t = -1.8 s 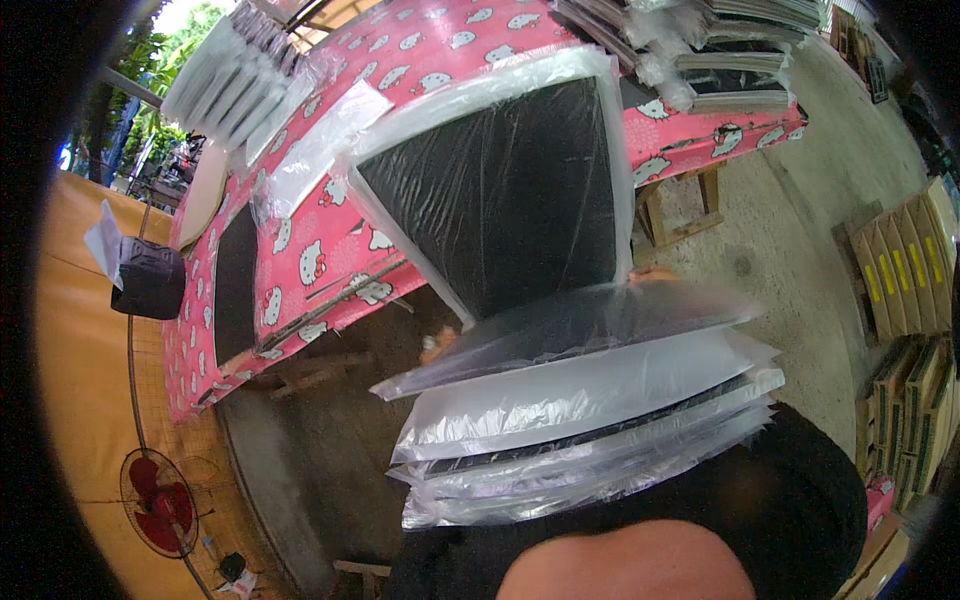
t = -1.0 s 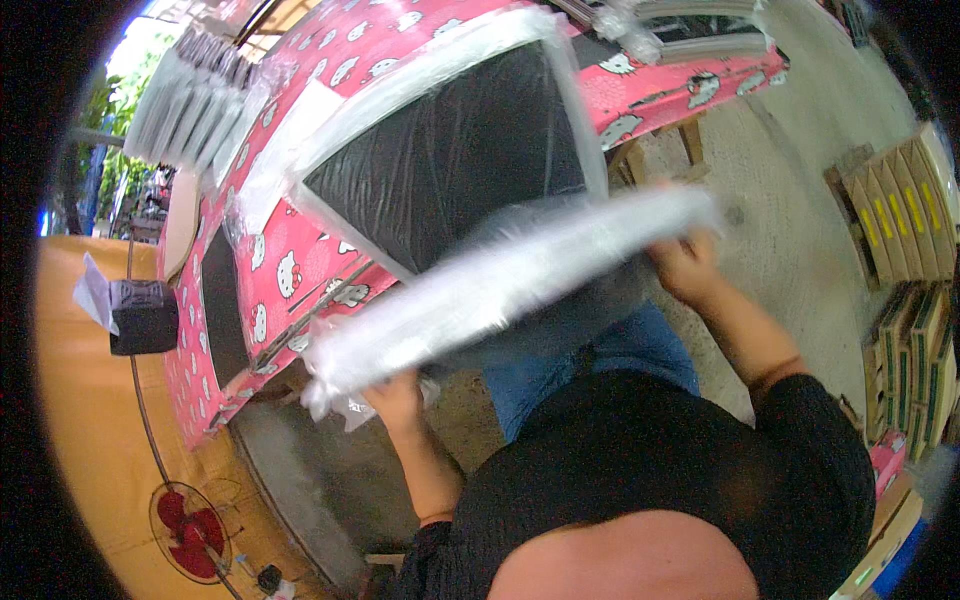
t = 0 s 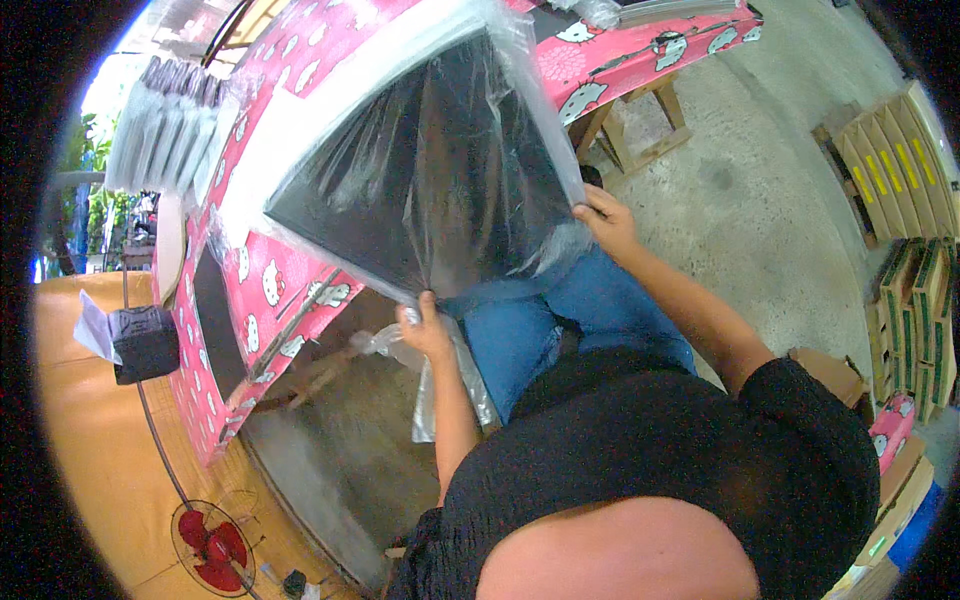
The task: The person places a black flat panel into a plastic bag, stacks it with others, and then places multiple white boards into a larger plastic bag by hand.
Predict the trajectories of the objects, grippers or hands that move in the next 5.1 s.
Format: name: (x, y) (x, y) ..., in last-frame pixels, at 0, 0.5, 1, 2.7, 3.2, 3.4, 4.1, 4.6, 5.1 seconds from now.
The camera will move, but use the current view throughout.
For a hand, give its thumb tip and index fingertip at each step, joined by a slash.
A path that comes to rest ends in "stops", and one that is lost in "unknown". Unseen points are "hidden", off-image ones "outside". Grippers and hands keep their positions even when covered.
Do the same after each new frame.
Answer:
stack of plastic-wrapped black panels: (432, 172) (437, 172) (428, 193) hidden hidden hidden (279, 41) (312, 44) (295, 29)
clear plastic bag: (438, 382) (473, 379) (395, 336) hidden hidden hidden (309, 229) (299, 278) (288, 243)
left hand: (426, 292)/(416, 293) (437, 295)/(436, 300) (297, 256)/(280, 241) unknown
right hand: (573, 212)/(573, 193) (567, 204)/(570, 180) (553, 60)/(552, 31) unknown

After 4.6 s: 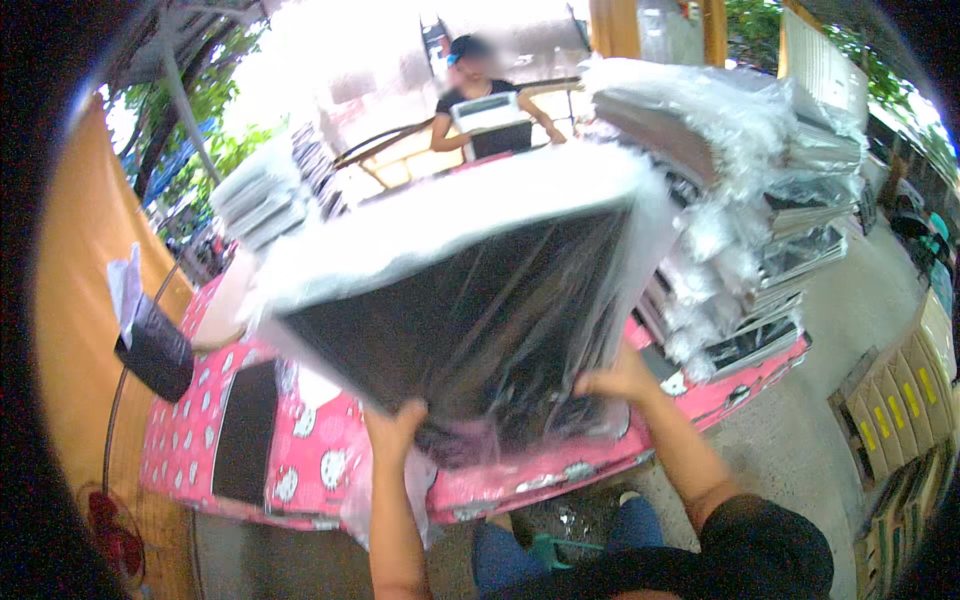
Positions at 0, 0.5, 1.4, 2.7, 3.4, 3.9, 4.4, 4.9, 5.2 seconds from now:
stack of plastic-wrapped black panels: (473, 307) (466, 284) (719, 20) (648, 89) stops
clear plastic bag: (382, 502) (391, 478) (610, 145) (428, 269) (410, 181) (398, 271) (376, 285) (354, 277) (354, 277)
folded bundle of whitish plastic bags: (315, 385) (315, 385) (315, 385) (315, 385) (375, 344) (355, 342) (342, 358) (348, 371) (358, 373)
clear plastic wrapper bag: hidden hidden hidden hidden (385, 345) (367, 345) (344, 369) (343, 383) (368, 374)
left hand: (419, 401)/(386, 368) (405, 359)/(376, 326) outside/(641, 3) (328, 202)/(332, 202) (330, 380)/(305, 381) (317, 354)/(308, 353) (275, 396)/(287, 390) (320, 449)/(321, 446) (316, 448)/(322, 451)
right hand: (570, 388)/(580, 322) (549, 367)/(570, 322) (769, 19)/(764, 30) (377, 209)/(395, 201) (360, 262)/(364, 250) (411, 324)/(418, 318) (410, 326)/(413, 289) (323, 402)/(336, 397) (388, 309)/(398, 295)

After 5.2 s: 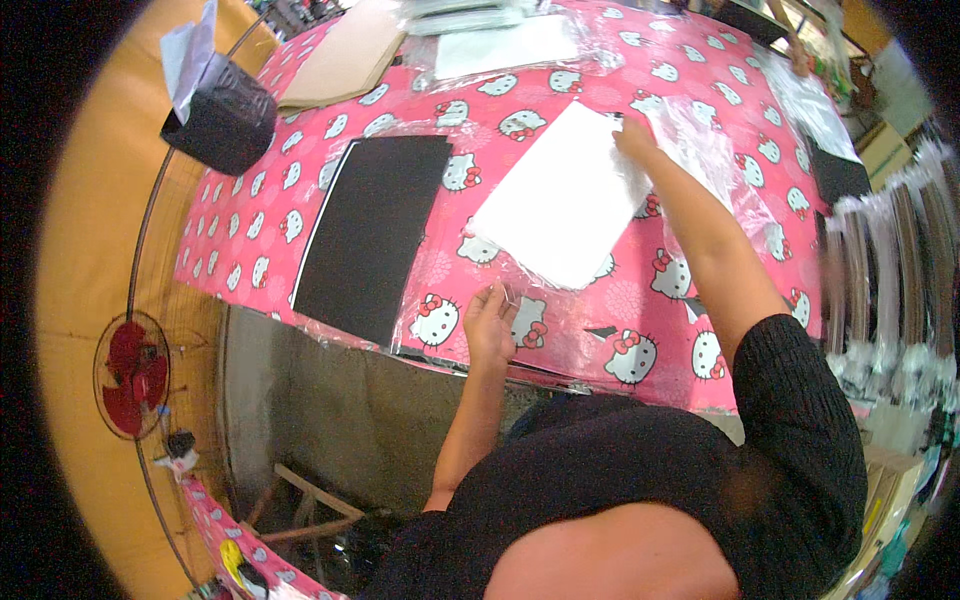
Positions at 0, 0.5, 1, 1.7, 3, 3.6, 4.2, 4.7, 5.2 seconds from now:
folded bundle of whitish plastic bags: (562, 195) (550, 182) (549, 160) (614, 203) (607, 195) (571, 243) (595, 242) stops
clear plastic wrapper bag: (562, 195) (564, 144) (699, 123) (834, 128) (829, 128) (795, 150) (803, 186) (783, 155) (685, 108)
left hand: (497, 283)/(499, 285) (475, 295)/(483, 291) (493, 233)/(508, 232) (544, 197)/(530, 194) (551, 257)/(555, 239) (514, 273)/(511, 235) (762, 143)/(756, 144) (717, 141)/(707, 121) (607, 92)/(598, 91)
right hand: (612, 133)/(625, 122) (553, 91)/(573, 82) outside (887, 123)/(886, 125) (728, 197)/(743, 176) (820, 138)/(816, 136) (844, 158)/(830, 162) (828, 147)/(820, 146) (785, 150)/(790, 142)

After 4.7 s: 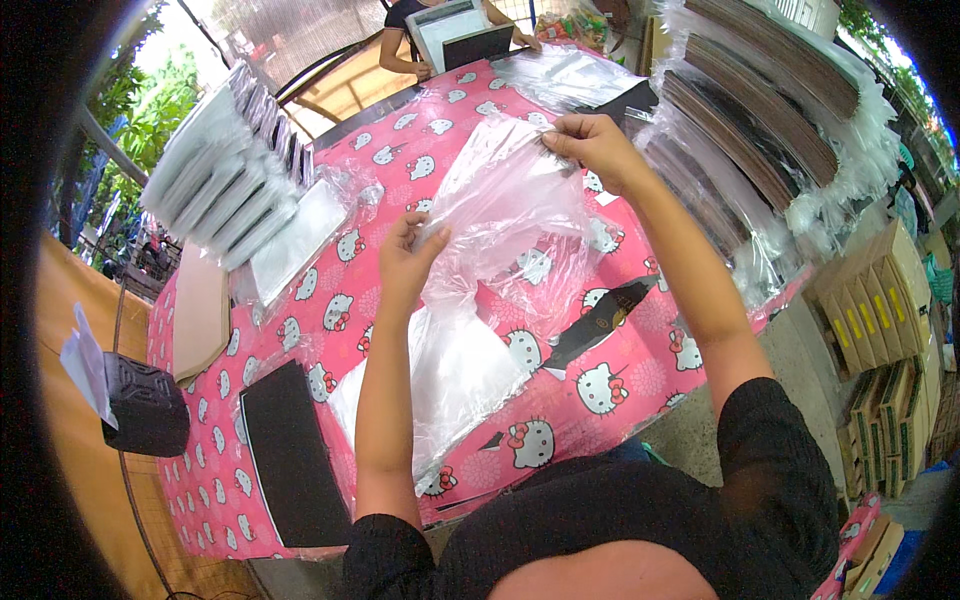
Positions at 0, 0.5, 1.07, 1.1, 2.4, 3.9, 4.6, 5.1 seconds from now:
clear plastic bag: (552, 270) (552, 270) (511, 229) (508, 226) (522, 242) (524, 259) stops
clear plastic wrapper bag: (495, 202) (405, 232) (376, 358) (376, 358) (376, 358) (383, 391) (452, 344) (501, 150)
left hand: (449, 234)/(433, 220) (344, 272)/(347, 266) (441, 273)/(379, 243) (476, 258)/(407, 218) (526, 307)/(499, 278) (451, 445)/(391, 419) (413, 349)/(390, 321) (420, 248)/(432, 226)
right hand: (542, 137)/(540, 141) (537, 159)/(539, 144) (531, 180)/(532, 171) (529, 176)/(527, 166) (589, 230)/(584, 222) (434, 406)/(449, 404) (457, 265)/(463, 270) (599, 176)/(589, 164)

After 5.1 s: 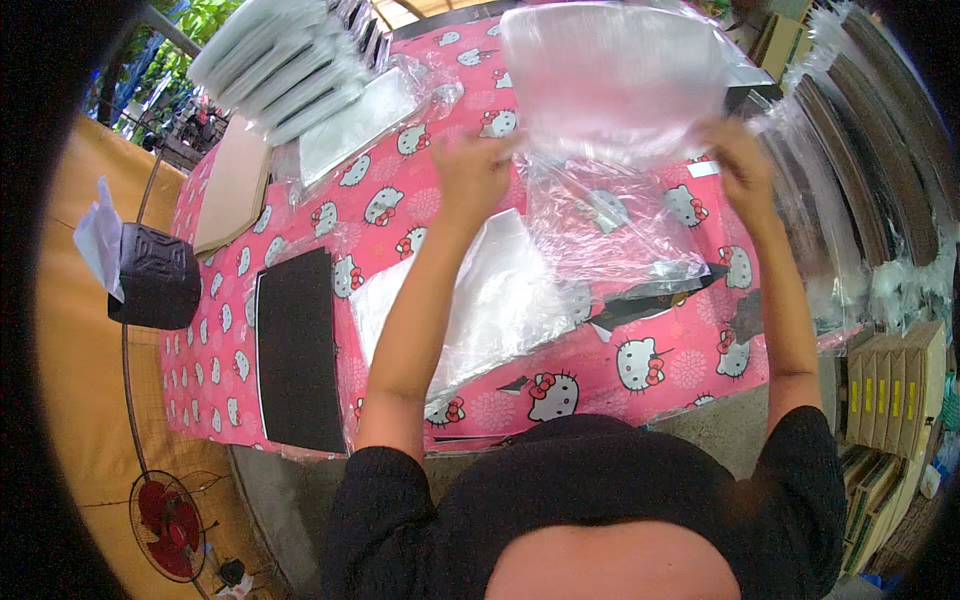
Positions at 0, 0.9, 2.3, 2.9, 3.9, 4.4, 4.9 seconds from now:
folded bundle of whitish plastic bags: (473, 303) (449, 307) (453, 299) (456, 307) (467, 298) (464, 300) (436, 281)
clear plastic wrapper bag: (615, 82) (596, 181) stops
left hand: (499, 158)/(519, 138) (352, 165)/(348, 162) (348, 205)/(330, 196) (365, 402)/(352, 393) (383, 365)/(397, 345) (375, 360)/(389, 341) (380, 353)/(374, 341)
right hand: (714, 148)/(708, 131) (563, 355)/(554, 346) (551, 313)/(553, 302) (424, 392)/(411, 372) (416, 307)/(417, 278) (390, 361)/(401, 340) (394, 203)/(382, 211)

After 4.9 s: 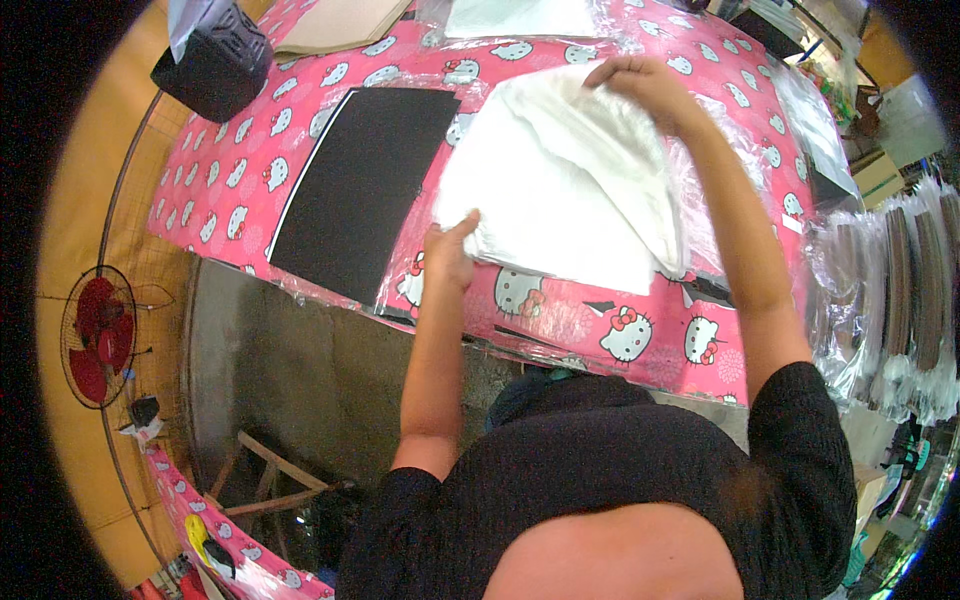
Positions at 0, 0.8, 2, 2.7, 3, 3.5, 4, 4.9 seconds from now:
folded bundle of whitish plastic bags: (558, 180) (548, 167) (560, 157) (522, 124) (476, 109) (561, 55) (734, 33) (714, 200)
left hand: (479, 214)/(470, 202) (425, 178)/(430, 174) (452, 182)/(448, 170) (416, 27)/(395, 8) outside unknown
right hand: (610, 87)/(591, 86) (601, 65)/(597, 52) (595, 50)/(577, 31) (677, 51)/(662, 45) (667, 56)/(632, 68) (731, 51)/(722, 31) (811, 39)/(824, 35) (766, 198)/(766, 180)

